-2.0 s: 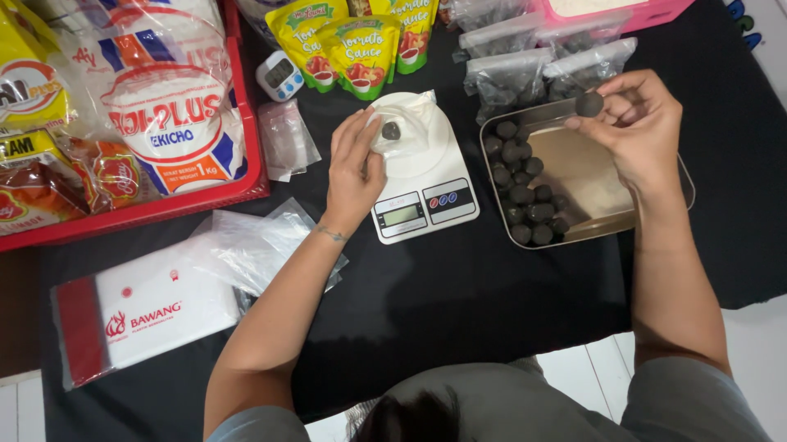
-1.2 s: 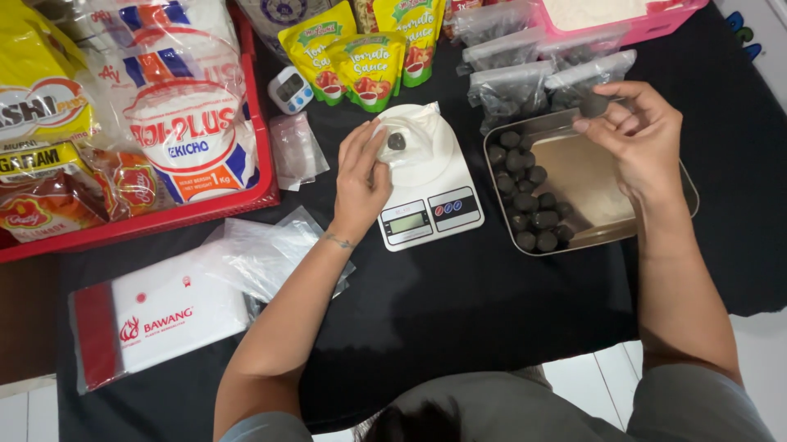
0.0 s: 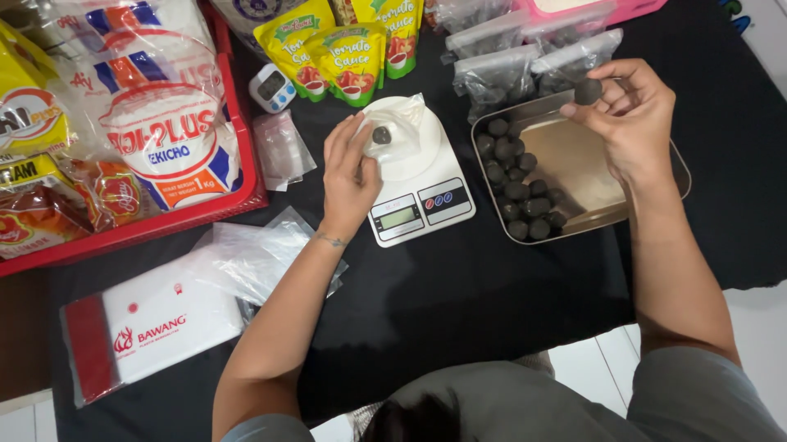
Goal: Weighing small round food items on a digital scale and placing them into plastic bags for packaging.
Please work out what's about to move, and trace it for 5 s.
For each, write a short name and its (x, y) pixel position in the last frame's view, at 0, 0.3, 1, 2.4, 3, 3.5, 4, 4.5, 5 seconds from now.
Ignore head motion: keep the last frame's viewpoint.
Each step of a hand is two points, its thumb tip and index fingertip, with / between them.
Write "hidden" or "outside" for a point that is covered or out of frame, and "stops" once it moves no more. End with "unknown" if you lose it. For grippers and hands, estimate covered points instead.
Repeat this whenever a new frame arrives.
dark round food ball: (588, 91) (587, 91) (586, 84) (580, 86) (580, 83) (580, 84) (580, 86) (583, 82) (550, 85)
right hand: (563, 106)/(593, 77) (561, 109)/(595, 72) (569, 100)/(589, 67) (562, 102)/(600, 73) (567, 96)/(589, 69) (566, 95)/(592, 72) (561, 99)/(596, 76) (568, 94)/(596, 70) (539, 98)/(564, 75)

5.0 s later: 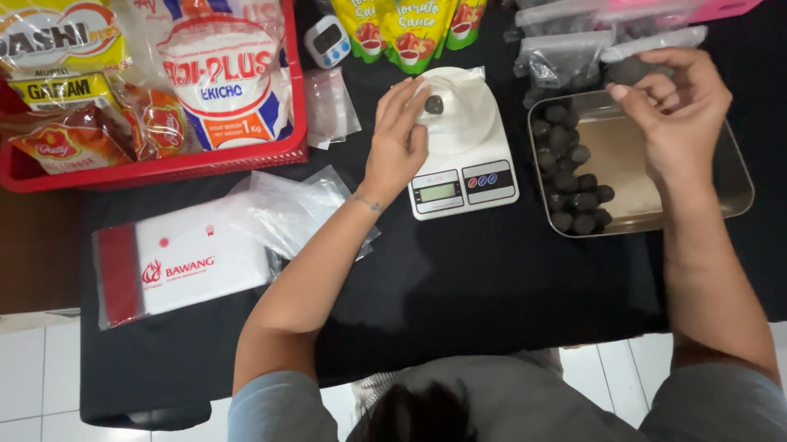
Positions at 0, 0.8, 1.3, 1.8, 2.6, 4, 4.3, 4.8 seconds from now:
dark round food ball: (627, 71) (461, 120) (452, 98) stops
dark round food ball: (579, 153) (579, 153) (579, 153) (579, 153) (585, 149) (678, 54) (692, 47) (696, 44)
right hand: (612, 83)/(644, 62) (466, 133)/(460, 113) (458, 107)/(448, 87) (518, 85)/(511, 67) (588, 164)/(585, 132) (646, 70)/(681, 47) (662, 63)/(695, 25) (668, 59)/(703, 27)

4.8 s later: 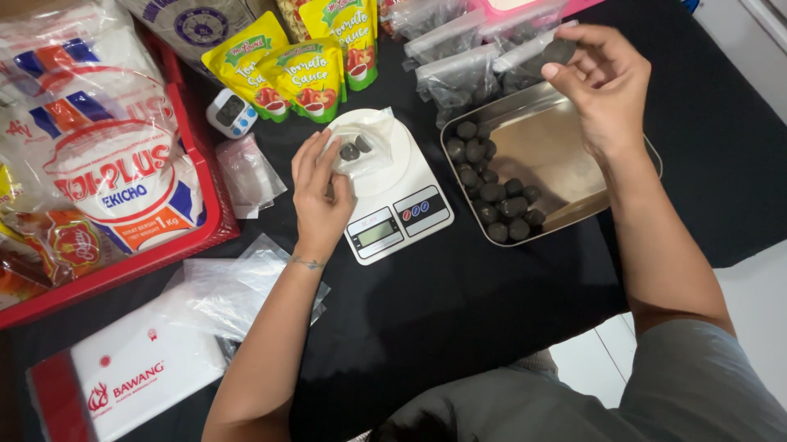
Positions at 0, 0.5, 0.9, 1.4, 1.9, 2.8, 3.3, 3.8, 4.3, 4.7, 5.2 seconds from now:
right hand: (542, 67)/(562, 34) (547, 64)/(567, 34) (543, 65)/(570, 35) (539, 71)/(564, 39) (542, 66)/(566, 38) (542, 69)/(579, 47) (542, 69)/(588, 50) (548, 62)/(579, 36) (544, 65)/(584, 35) (548, 61)/(592, 25) (547, 60)/(591, 28)

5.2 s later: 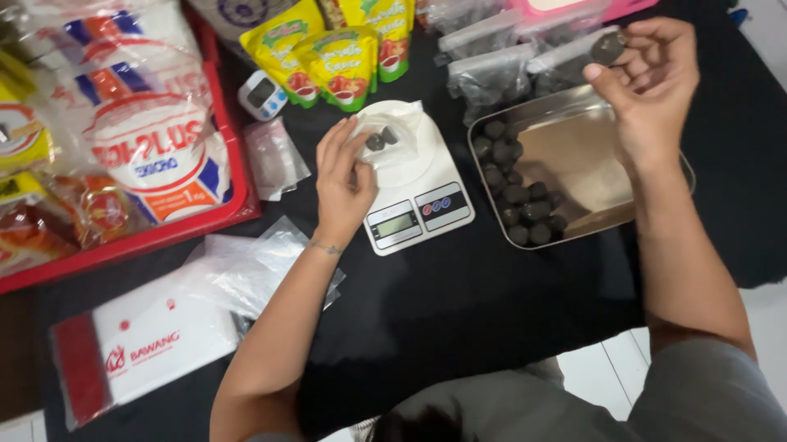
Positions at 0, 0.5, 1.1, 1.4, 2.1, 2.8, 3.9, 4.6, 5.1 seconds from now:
dark round food ball: (607, 48) (598, 48) (519, 60) (443, 104) (373, 149) (363, 150) stops
dark round food ball: (555, 199) (555, 199) (555, 199) (555, 199) hidden hidden (553, 193) (560, 100) (594, 73)
small clear plastic bag: (389, 138) (386, 140) (384, 143) (383, 142) (371, 139) (375, 142) (388, 140) stops
right hand: (587, 63)/(637, 33) (581, 65)/(609, 35) (508, 82)/(518, 44) (446, 115)/(447, 89) (374, 164)/(368, 141) (387, 151)/(376, 131) (565, 204)/(542, 183) (554, 122)/(549, 89) (566, 88)/(616, 65)

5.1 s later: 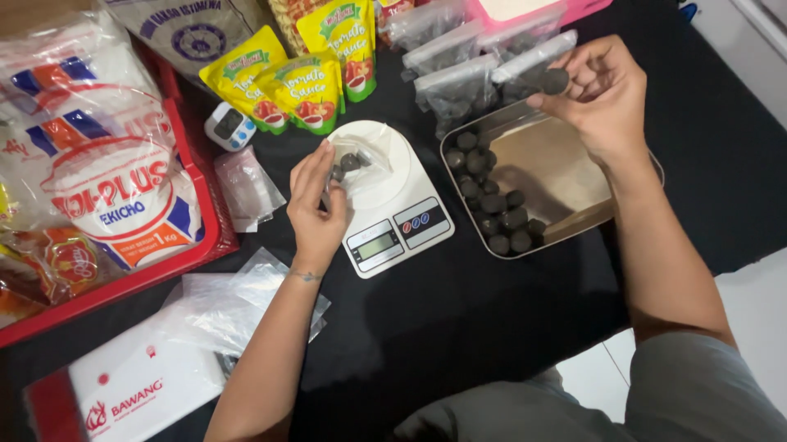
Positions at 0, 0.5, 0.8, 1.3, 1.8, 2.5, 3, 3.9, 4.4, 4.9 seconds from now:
dark round food ball: (555, 81) (555, 69) (550, 64) (555, 75) (558, 76) (554, 69) (504, 87) (351, 169) (371, 158) (366, 167)
small clear plastic bag: (362, 161) (362, 160) (362, 160) (360, 160) (360, 162) (354, 165) (349, 164) (340, 164) (356, 160) (355, 157)
right hand: (530, 97)/(574, 73) (539, 85)/(569, 57) (543, 82)/(566, 56) (535, 92)/(559, 58) (536, 92)/(571, 53) (546, 78)/(570, 58) (512, 99)/(514, 68) (359, 175)/(353, 162) (382, 160)/(372, 148) (385, 151)/(379, 152)

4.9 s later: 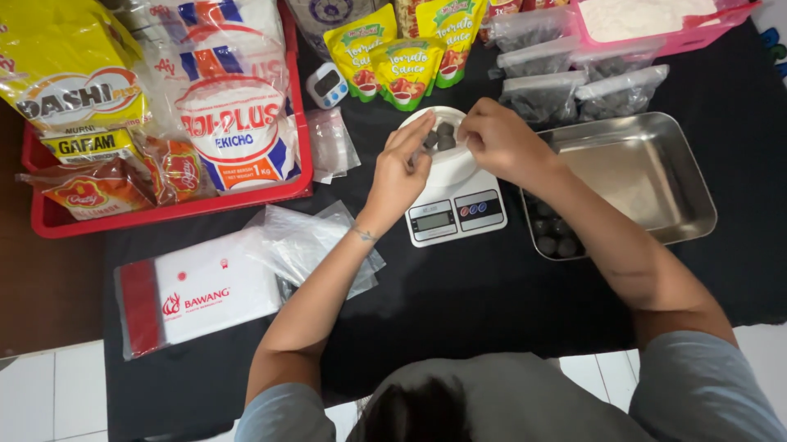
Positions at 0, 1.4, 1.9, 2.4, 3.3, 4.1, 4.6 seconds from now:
dark round food ball: hidden (559, 174) (598, 125) (609, 116) stops
right hand: (467, 135)/(460, 136) (553, 186)/(556, 164) (584, 143)/(599, 114) (597, 129)/(619, 102) (599, 128)/(619, 104) (608, 124)/(621, 100) (599, 129)/(620, 101)

